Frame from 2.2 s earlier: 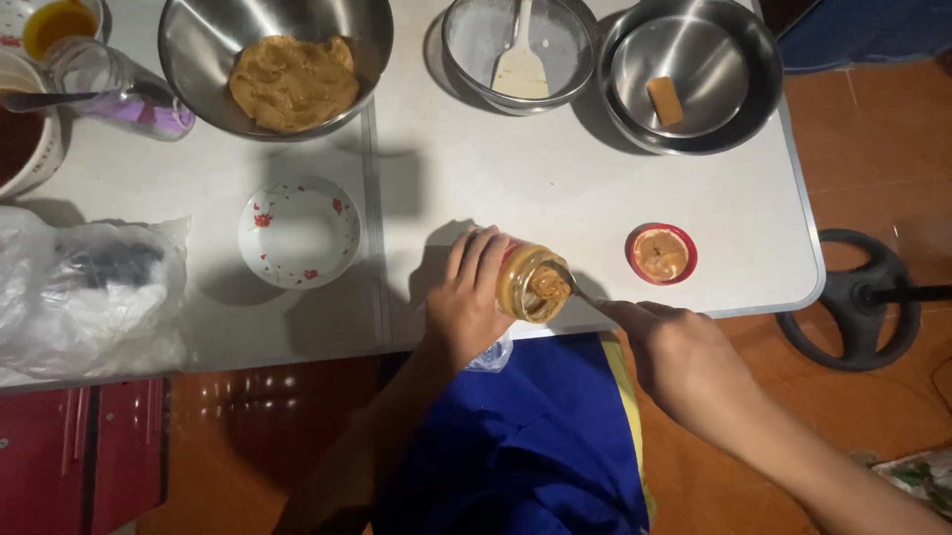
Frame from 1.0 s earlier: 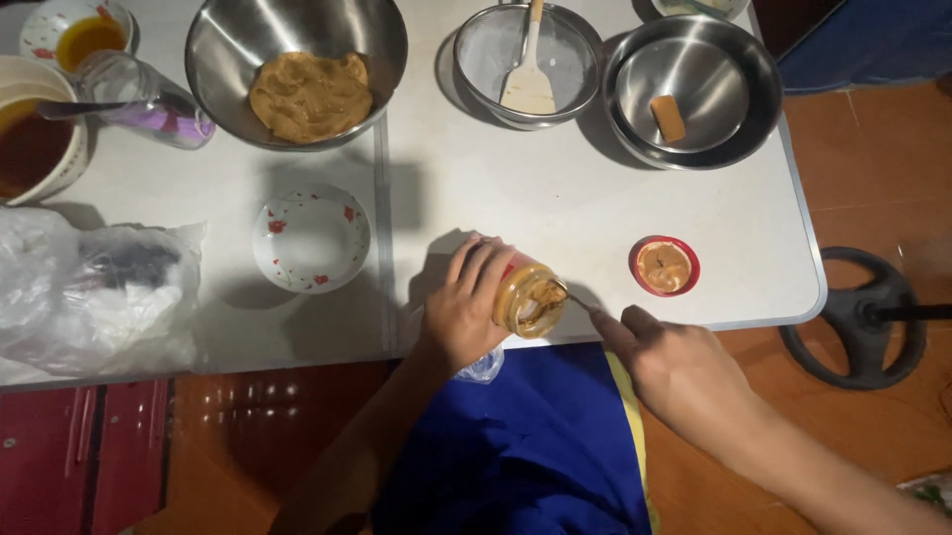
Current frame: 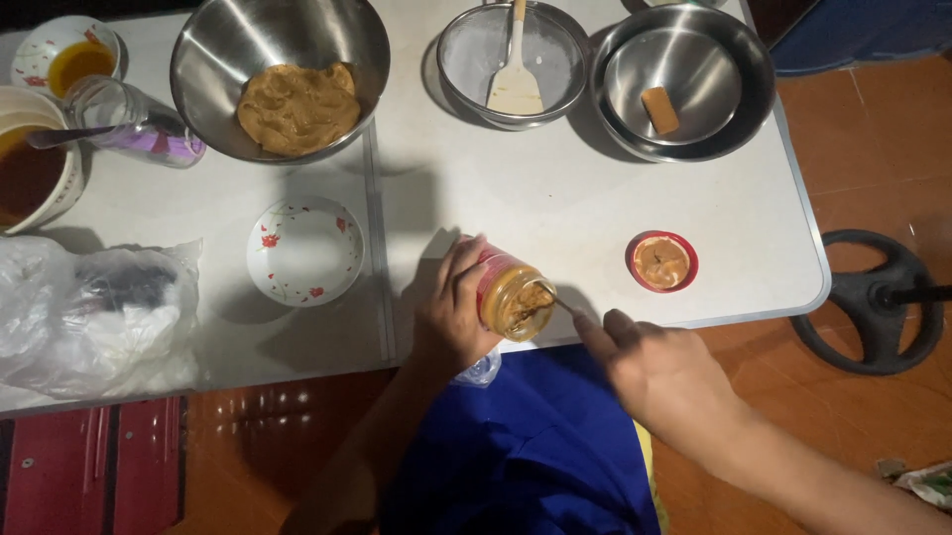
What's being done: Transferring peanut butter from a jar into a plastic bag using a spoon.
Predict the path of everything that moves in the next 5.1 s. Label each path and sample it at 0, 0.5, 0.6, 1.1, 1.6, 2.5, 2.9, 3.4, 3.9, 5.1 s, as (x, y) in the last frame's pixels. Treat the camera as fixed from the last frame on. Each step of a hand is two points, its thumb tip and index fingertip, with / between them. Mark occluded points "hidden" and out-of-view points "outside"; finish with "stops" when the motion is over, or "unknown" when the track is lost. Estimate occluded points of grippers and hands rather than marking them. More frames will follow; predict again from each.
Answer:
metal spoon: (562, 305) (549, 297) (548, 294) (540, 326) (549, 297) (549, 326) (546, 316) (544, 324) (546, 320) (537, 331)
small clear plastic bag with red print: (479, 369) (474, 372) (470, 374) (478, 369) (480, 374) (469, 372) (470, 378) (456, 373) (475, 376) (482, 369)
left hand: (515, 292)/(492, 265) (507, 290)/(498, 252) (509, 295)/(499, 253) (504, 290)/(496, 262) (505, 307)/(486, 262) (516, 307)/(504, 265) (511, 324)/(496, 273) (504, 309)/(492, 266) (509, 319)/(485, 260) (501, 294)/(477, 257)
right hand: (618, 353)/(584, 325) (595, 338)/(567, 320) (587, 337)/(566, 315) (577, 338)/(553, 340) (596, 327)/(567, 311) (618, 351)/(561, 339) (584, 335)/(550, 325) (610, 360)/(557, 328) (586, 328)/(551, 328) (571, 333)/(544, 336)

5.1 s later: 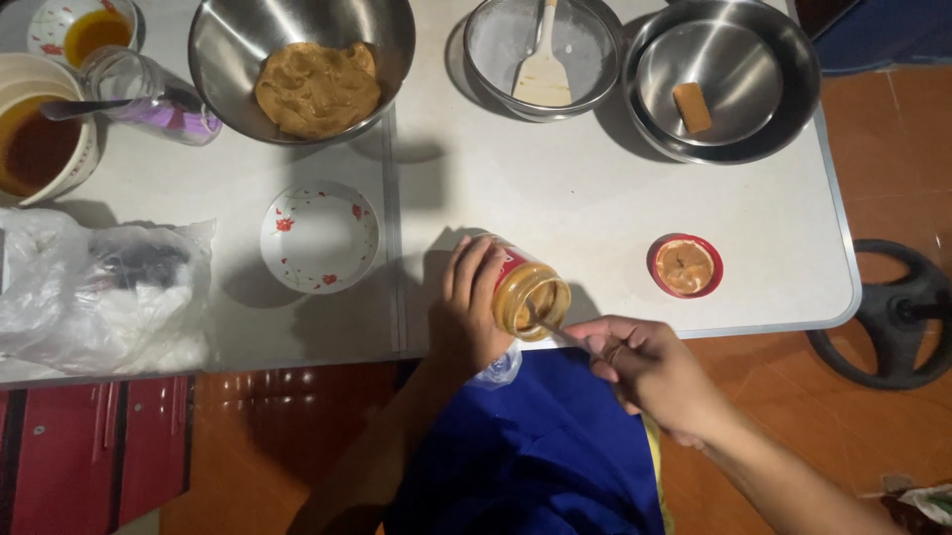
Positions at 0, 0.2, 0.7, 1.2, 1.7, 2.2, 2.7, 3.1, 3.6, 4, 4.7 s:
peanut butter jar: (522, 288) (518, 300) (518, 302) (512, 281) (499, 288) (495, 284) (509, 289) (515, 294) (513, 292) (509, 284) (509, 283)
metal spoon: (556, 331) (565, 322) (558, 326) (549, 317) (554, 306) (559, 281) (557, 308) (553, 329) (546, 326) (546, 314) (562, 298)
small clear plastic bag with red print: (498, 367) (481, 374) (475, 367) (500, 372) (490, 374) (466, 375) (482, 359) (489, 363) (499, 376) (499, 376) (491, 374)
left hand: (520, 291)/(499, 252) (525, 313)/(502, 266) (515, 296)/(512, 264) (521, 313)/(476, 251) (526, 313)/(469, 251) (510, 323)/(474, 241) (516, 284)/(496, 254) (520, 293)/(505, 265) (510, 324)/(477, 251) (504, 320)/(470, 258) (530, 308)/(482, 245)
right hand: (592, 336)/(563, 337) (601, 332)/(572, 329) (626, 372)/(570, 338) (591, 328)/(564, 326) (608, 326)/(576, 324) (615, 301)/(587, 306) (615, 366)/(573, 315) (583, 356)/(542, 331) (571, 327)/(545, 326) (580, 322)/(556, 319) (604, 302)/(586, 318)

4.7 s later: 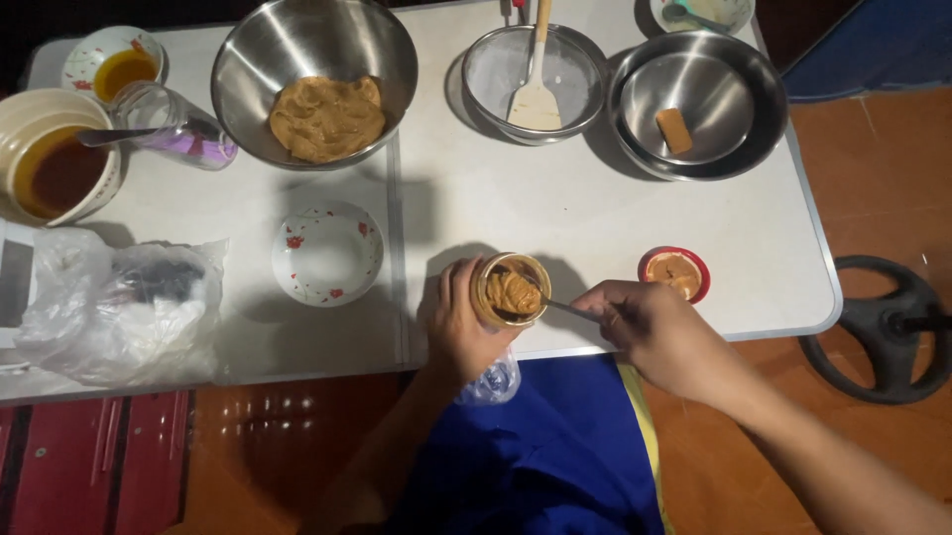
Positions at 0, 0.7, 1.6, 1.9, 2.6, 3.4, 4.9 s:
peanut butter jar: (507, 291) (525, 293) (506, 279) (490, 268) (487, 270) (513, 280) (496, 267)
metal spoon: (556, 305) (553, 312) (570, 304) (594, 284) (580, 276) (565, 305) (557, 298)
small clear plastic bag with red print: (491, 380) (500, 367) (500, 356) (497, 353) (437, 465) (469, 342) (487, 340)
left hand: (527, 317)/(482, 257) (525, 300)/(497, 262) (529, 291)/(476, 255) (528, 298)/(457, 251) (486, 375)/(471, 382) (519, 303)/(508, 240) (523, 274)/(472, 237)
right hand: (596, 307)/(580, 323) (576, 316)/(551, 320) (615, 324)/(590, 318) (644, 312)/(615, 299) (627, 303)/(601, 289) (605, 343)/(578, 318) (592, 312)/(569, 316)

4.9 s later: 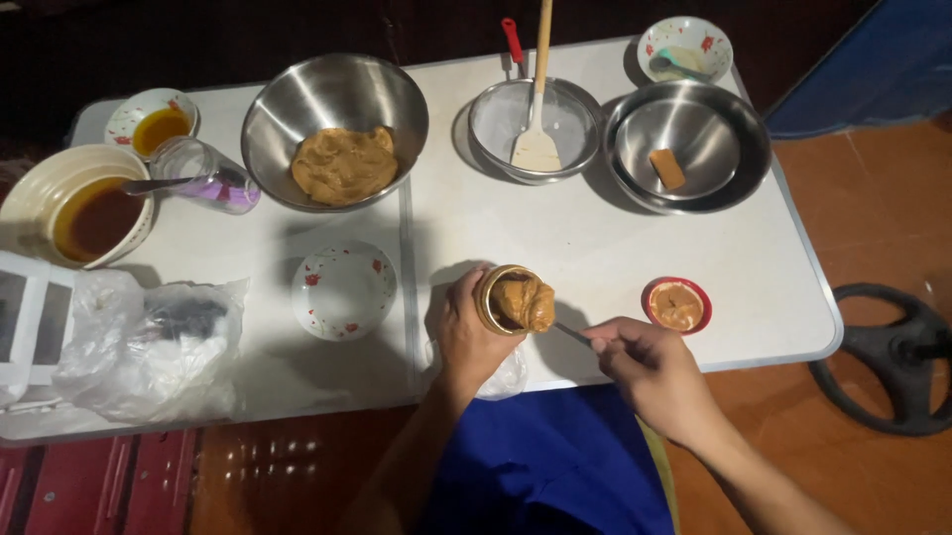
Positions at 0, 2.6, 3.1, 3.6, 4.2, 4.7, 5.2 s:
metal spoon: (565, 328) hidden hidden outside outside outside (916, 369)
small clear plastic bag with red print: (498, 372) (467, 410) (449, 376) (455, 374) (455, 385) (453, 384) (461, 347)
left hand: (532, 307)/(483, 272) (466, 419)/(429, 373) (425, 374)/(424, 346) (410, 387)/(428, 346) (414, 388)/(423, 350) (419, 390)/(424, 347) (442, 379)/(443, 310)

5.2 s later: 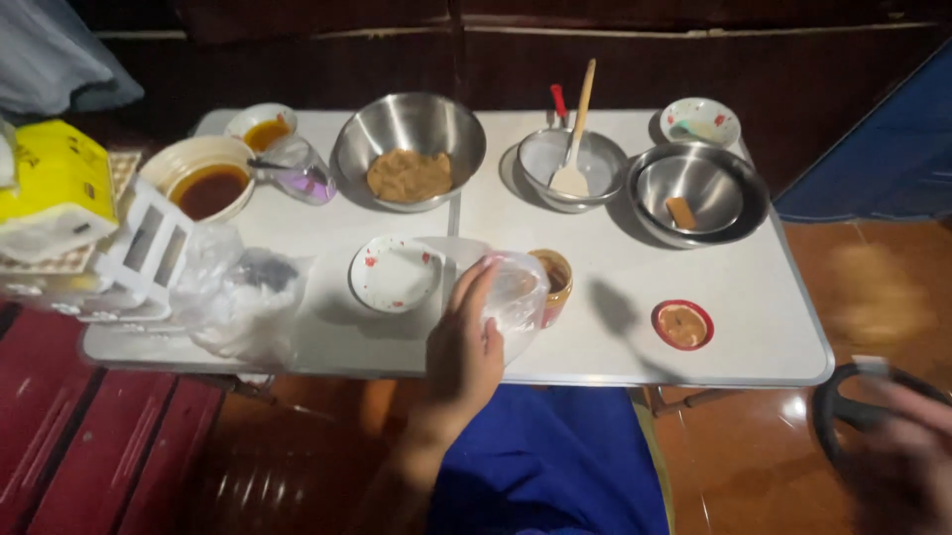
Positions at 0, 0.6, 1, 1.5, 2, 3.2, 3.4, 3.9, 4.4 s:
metal spoon: (873, 349) (586, 367) (586, 366) (581, 363) (575, 345) (562, 345) (555, 347) (547, 358) (545, 360)
small clear plastic bag with red print: (506, 297) (517, 308) (520, 308) (543, 304) (546, 308) (548, 333) (542, 335) (533, 343) (529, 338)
left hand: (485, 325)/(497, 263) (502, 352)/(518, 288) (526, 364)/(542, 298) (556, 386)/(579, 321) (576, 407)/(601, 347) (559, 375)/(572, 378) (539, 362)/(551, 347) (550, 345)/(560, 342) (538, 332)/(554, 328)
right hand: (845, 423)/(839, 370) (625, 398)/(604, 387) (616, 392)/(596, 382) (606, 381)/(593, 380) (596, 366)/(590, 375) (581, 361)/(613, 382) (576, 367)/(611, 385) (570, 377)/(602, 391) (570, 382)/(605, 401)

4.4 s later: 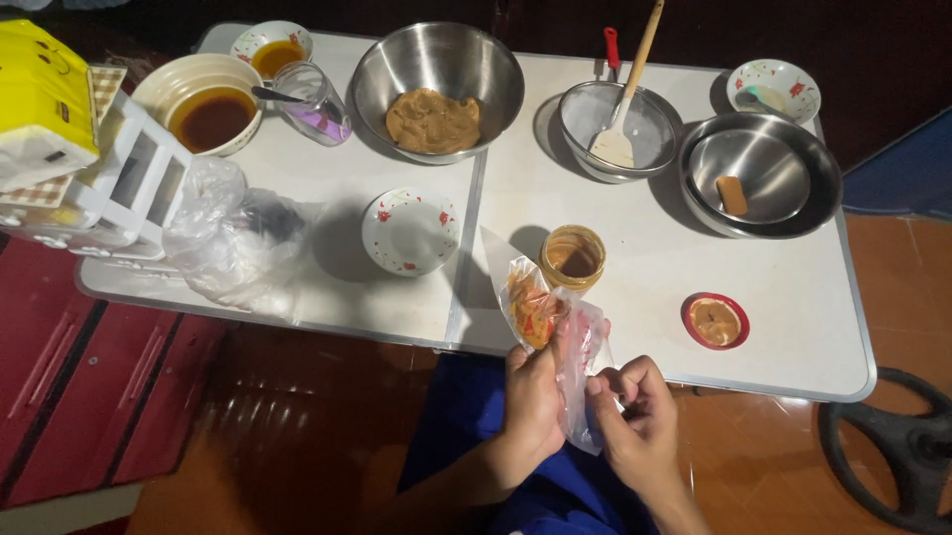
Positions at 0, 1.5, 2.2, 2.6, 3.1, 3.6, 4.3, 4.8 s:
metal spoon: (570, 352) (568, 372) (570, 382) (573, 387) (641, 375) (624, 359) (653, 376) (640, 391)
small clear plastic bag with red print: (553, 324) (529, 318) (518, 323) (499, 317) (497, 344) (504, 351) (508, 347) (512, 351)
left hand: (565, 320)/(582, 316) (536, 311)/(552, 307) (522, 310)/(540, 308) (499, 328)/(499, 301) (476, 315)/(480, 305) (497, 328)/(501, 303) (516, 327)/(509, 303) (522, 324)/(511, 308)
right hand: (595, 380)/(632, 406) (595, 413)/(639, 445) (598, 419)/(644, 453) (609, 437)/(659, 470) (691, 433)/(685, 398) (689, 417)/(670, 386) (715, 426)/(702, 404) (701, 451)/(687, 425)

